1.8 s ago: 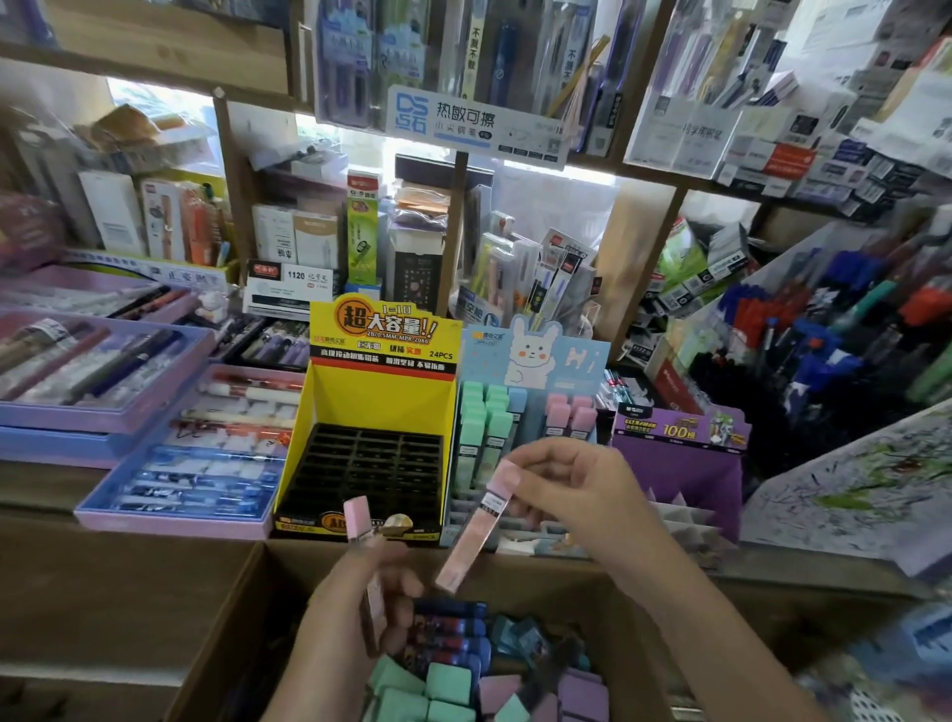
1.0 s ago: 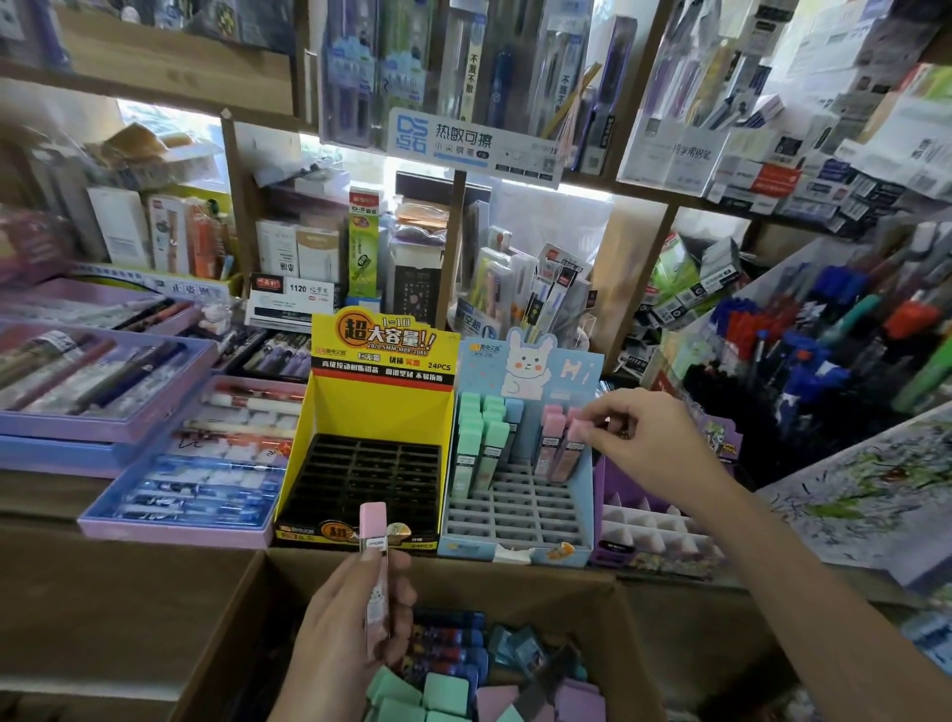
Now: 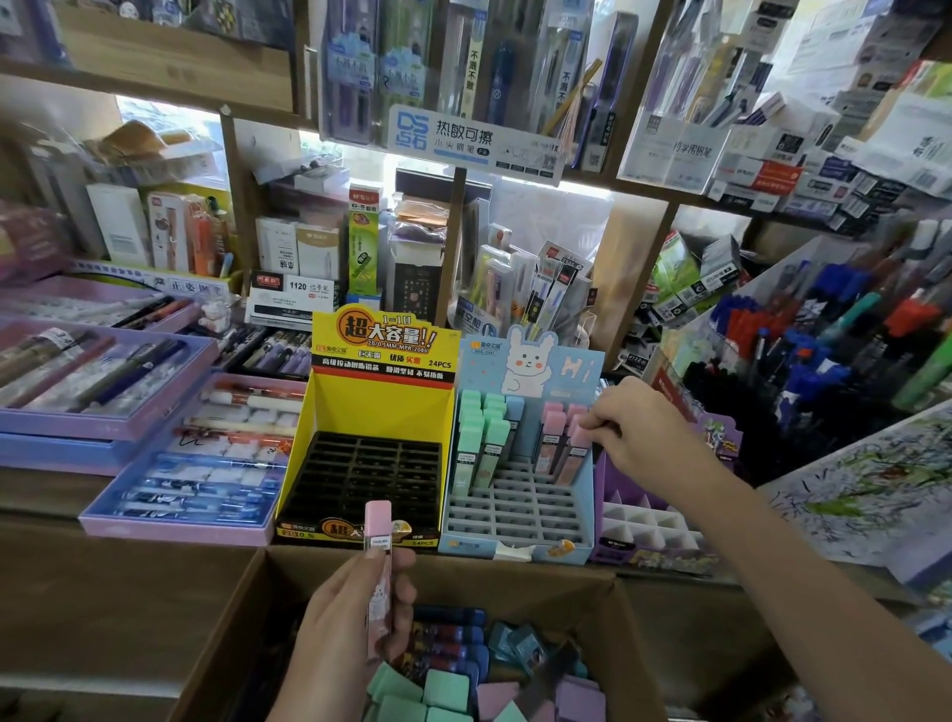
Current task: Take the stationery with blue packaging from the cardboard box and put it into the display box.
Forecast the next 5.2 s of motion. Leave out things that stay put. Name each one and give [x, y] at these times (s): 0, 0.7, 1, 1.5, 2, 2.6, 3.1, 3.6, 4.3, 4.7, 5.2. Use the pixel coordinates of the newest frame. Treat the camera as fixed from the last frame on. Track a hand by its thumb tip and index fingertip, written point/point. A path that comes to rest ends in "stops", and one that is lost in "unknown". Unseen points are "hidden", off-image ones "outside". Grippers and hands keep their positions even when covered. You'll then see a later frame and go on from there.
pink pencil lead case: [378, 578] [402, 563] [474, 527] [544, 468] [559, 445] stops
left hand: [384, 545]/[421, 562] [408, 540]/[436, 545] [482, 510]/[505, 524] [551, 466]/[558, 468] [557, 442]/[567, 437] [556, 440]/[548, 446] [537, 456]/[531, 469] [489, 540]/[502, 531] outside outside outside
right hand: [589, 427]/[586, 435] [577, 546]/[571, 543] [526, 632]/[526, 635] [516, 648]/[526, 638] [516, 642]/[524, 627] [519, 644]/[524, 625] [515, 647]/[522, 633] [520, 644]/[521, 628] outside outside outside

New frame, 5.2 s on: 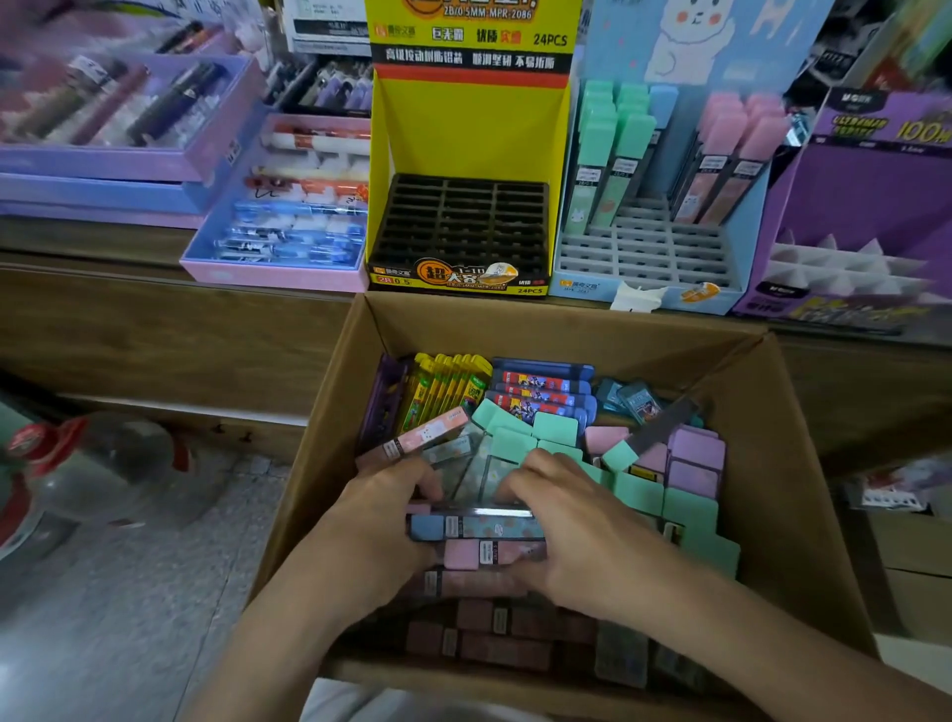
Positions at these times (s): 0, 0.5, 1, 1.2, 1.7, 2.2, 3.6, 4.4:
blue pencil lead case: [476, 525] [494, 548] [505, 494] [525, 440] [569, 379] [615, 368] [703, 129] [675, 143]
pink pencil lead case: [498, 552] [496, 528] [508, 517] [513, 457] [552, 409] [507, 372] [502, 398] [505, 392]
pink pencil lead case: [464, 584] [485, 579] [519, 541] [511, 488] [530, 426] [482, 362] [481, 380] [481, 381]
left hand: [435, 551]/[442, 502] [465, 565]/[461, 514] [475, 511]/[466, 469] [486, 467]/[474, 436] [532, 382]/[566, 361] [507, 320]/[537, 324] [506, 346]/[531, 373] [506, 344]/[533, 357]
right hand: [490, 572]/[496, 502] [484, 576]/[498, 524] [507, 517]/[506, 513] [511, 466]/[505, 468] [542, 413]/[521, 388] [605, 352]/[567, 375] [737, 73]/[740, 65] [703, 94]/[700, 87]

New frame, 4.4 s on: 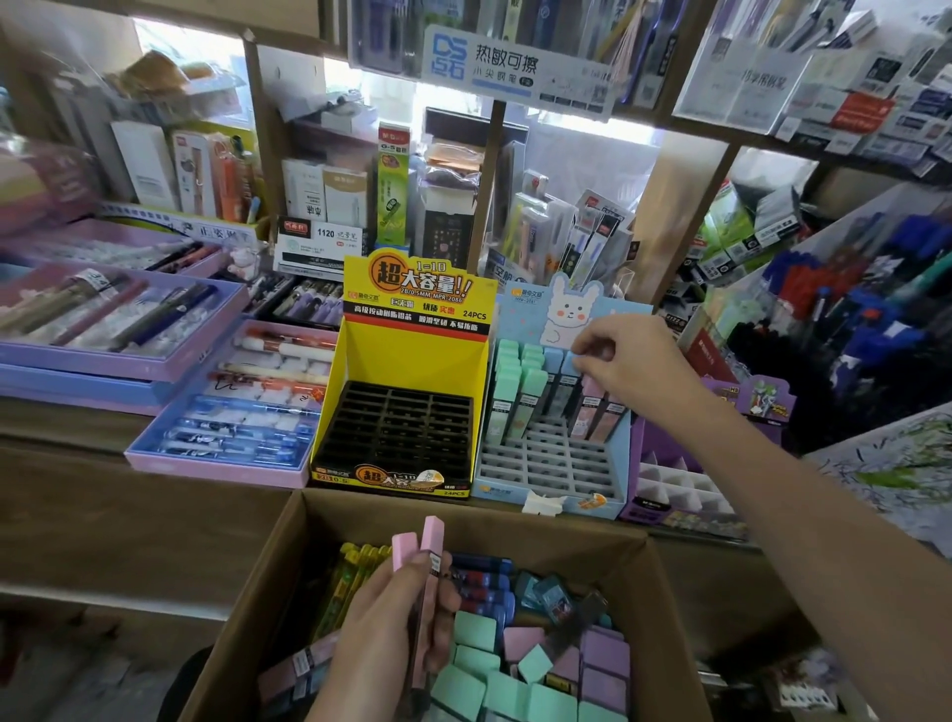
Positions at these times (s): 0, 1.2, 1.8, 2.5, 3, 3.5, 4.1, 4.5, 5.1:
pink pencil lead case: [425, 598] [459, 575] [608, 411] [612, 412] [613, 417] [607, 420] [615, 422] stops
pink pencil lead case: [403, 588] [421, 625] [425, 624] [428, 624] [429, 624] [427, 624] [462, 595] [539, 485] [608, 410]
left hand: [429, 550]/[453, 562] [437, 545]/[483, 587] [425, 563]/[457, 577] [436, 562]/[467, 572] [433, 564]/[464, 575] [418, 551]/[466, 571] [472, 561]/[472, 554] [527, 452]/[534, 451] [593, 392]/[597, 389]
right hand: [579, 359]/[576, 354] [481, 513]/[476, 507] [623, 382]/[622, 378] [623, 393]/[619, 379] [624, 403]/[626, 395] [626, 392]/[615, 387] [545, 609]/[543, 598] [542, 622]/[543, 607] [546, 619]/[541, 601]

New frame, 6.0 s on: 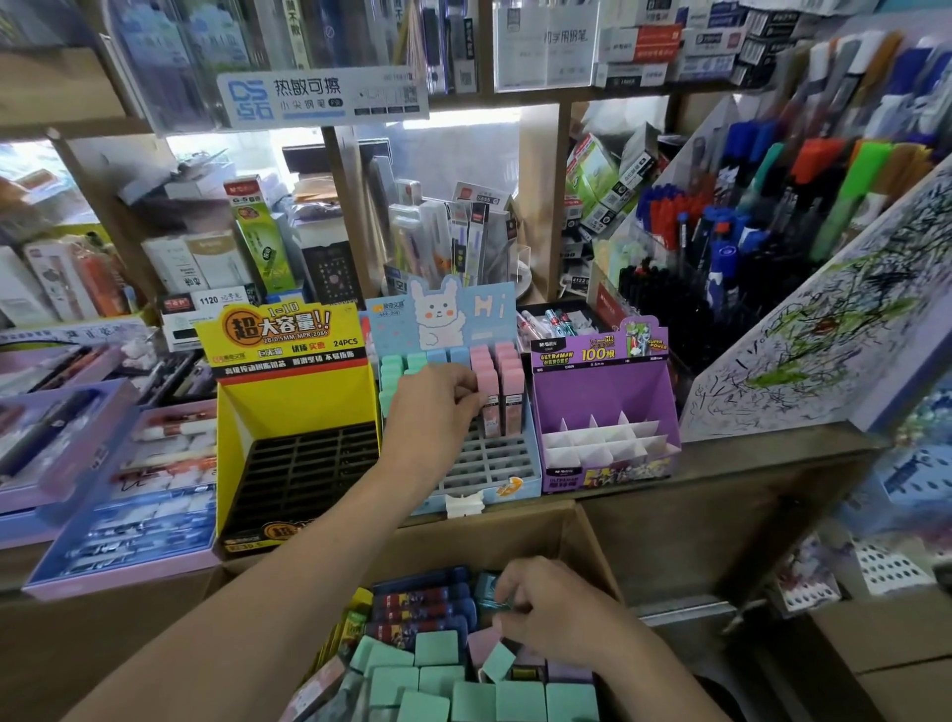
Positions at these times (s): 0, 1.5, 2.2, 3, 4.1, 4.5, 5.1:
green pencil lead case: [509, 649] [503, 627] outside outside [465, 602] [466, 576] [442, 458]
pink pencil lead case: hidden outside outside outside [326, 601] [348, 603] [348, 588]
blue pencil lead case: hidden outside outside outside [304, 581] [325, 580] [315, 577]
left hand: [478, 390]/[480, 389] outside outside outside [345, 552]/[360, 600] [357, 580]/[374, 585] [351, 570]/[374, 562]
right hand: [493, 613]/[488, 590] [501, 640]/[485, 621] outside outside [438, 583]/[425, 579] [454, 523]/[419, 540] [445, 432]/[437, 422]

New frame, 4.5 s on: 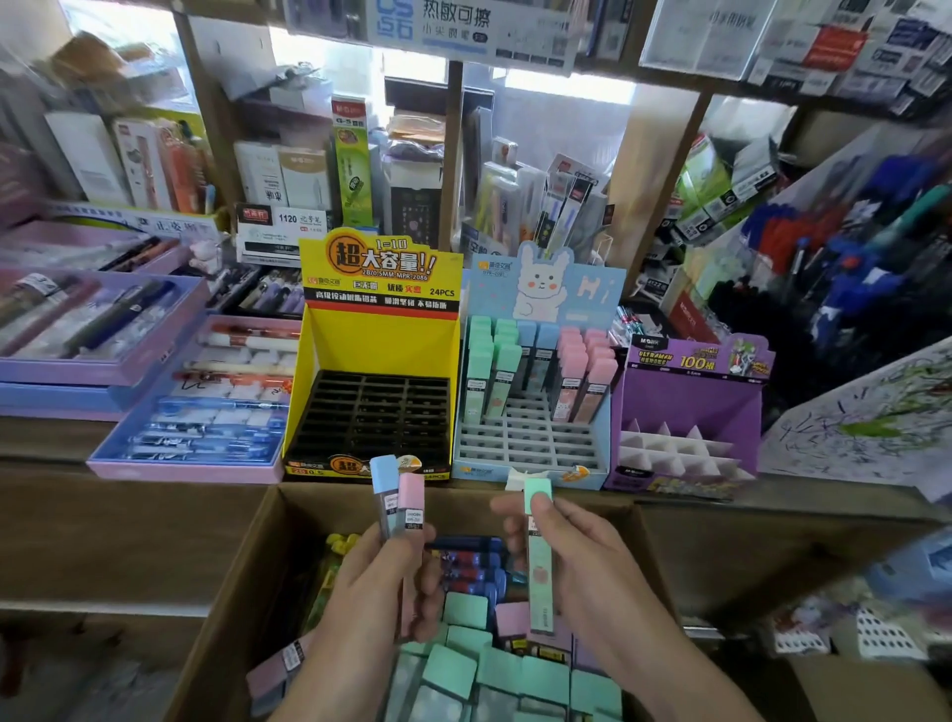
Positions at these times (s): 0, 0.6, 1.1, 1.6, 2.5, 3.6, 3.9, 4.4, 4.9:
green pencil lead case: [540, 554] [538, 432] [506, 382] [497, 391] stops
pink pencil lead case: [409, 551] [415, 537] [409, 535] [412, 536] [440, 534] [603, 387] [599, 395] stops
blue pencil lead case: [391, 524] [385, 519] [379, 518] [381, 518] [384, 519] [405, 530] stops
left hand: [421, 531]/[435, 540] [421, 520]/[441, 518] [416, 519]/[434, 517] [416, 519]/[437, 518] [445, 530]/[450, 527] [416, 512]/[450, 534] stops
right hand: [533, 499]/[492, 507] [543, 407]/[540, 396] [516, 369]/[524, 342] [507, 386]/[500, 358] [476, 453]/[463, 438] [626, 366]/[627, 355] [623, 372]/[619, 365] [621, 377]/[612, 371] [615, 385]/[607, 366]

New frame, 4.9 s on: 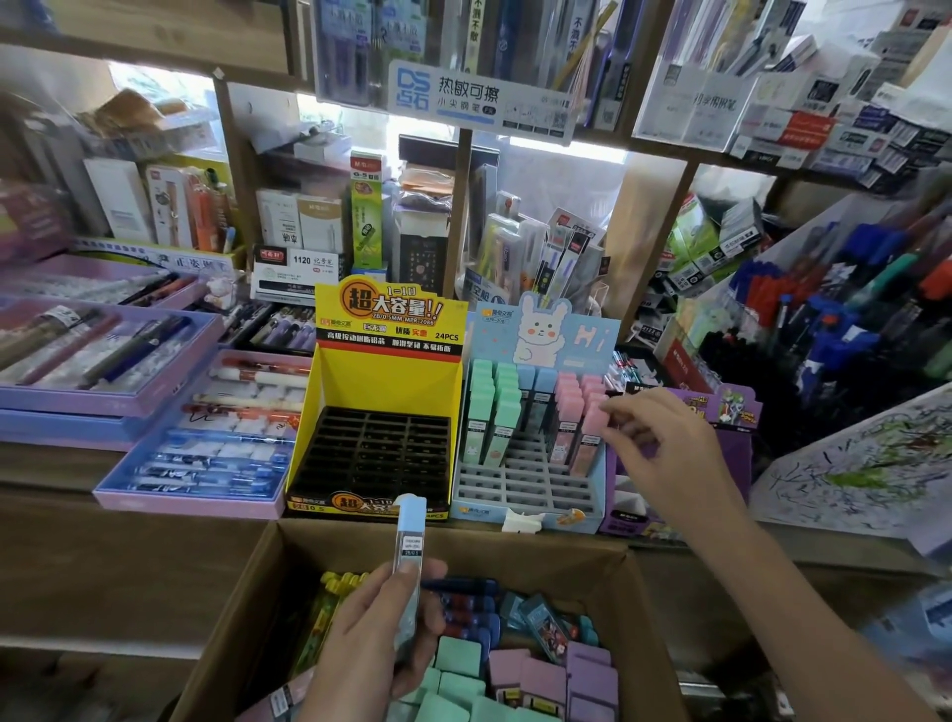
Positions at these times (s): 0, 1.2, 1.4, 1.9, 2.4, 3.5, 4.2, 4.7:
blue pencil lead case: [408, 573] [514, 421] [539, 385] [545, 382] [546, 398] [549, 408] stops
left hand: [414, 555]/[452, 572] [530, 423]/[517, 429] [549, 391]/[553, 366] [545, 378]/[546, 367] [539, 378]/[542, 375] [556, 385]/[552, 368] stops
right hand: [610, 430]/[603, 412] [531, 647]/[533, 640] [531, 641]/[529, 635] [530, 640]/[532, 627] stops

